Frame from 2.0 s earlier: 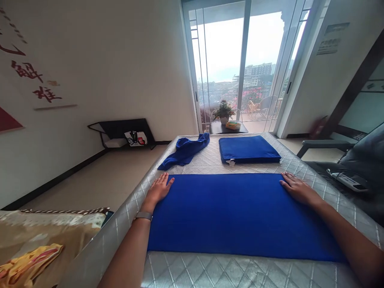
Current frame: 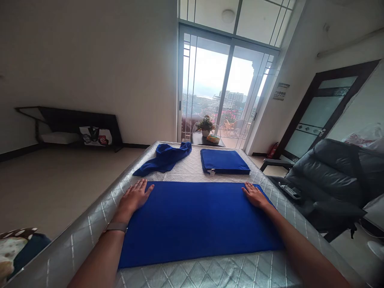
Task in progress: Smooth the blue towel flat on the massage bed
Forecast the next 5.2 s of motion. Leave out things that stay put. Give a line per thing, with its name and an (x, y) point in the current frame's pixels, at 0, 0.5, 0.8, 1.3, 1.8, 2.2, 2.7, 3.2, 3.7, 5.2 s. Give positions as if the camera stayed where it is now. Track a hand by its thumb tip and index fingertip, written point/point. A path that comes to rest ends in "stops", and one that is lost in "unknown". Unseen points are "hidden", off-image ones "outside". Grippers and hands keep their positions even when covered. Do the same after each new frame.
right hand: (243, 188)/(245, 183) (254, 189)/(255, 184) (255, 189)/(255, 184) (226, 195)/(228, 185) (209, 206)/(213, 194) (244, 203)/(247, 194) (261, 202)/(264, 195) (230, 208)/(235, 193) (207, 232)/(214, 211) (247, 188)/(248, 181)

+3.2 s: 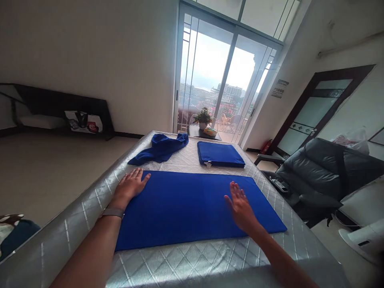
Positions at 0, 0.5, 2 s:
right hand: (226, 197)/(230, 184) (203, 218)/(209, 200) (241, 180)/(242, 174)

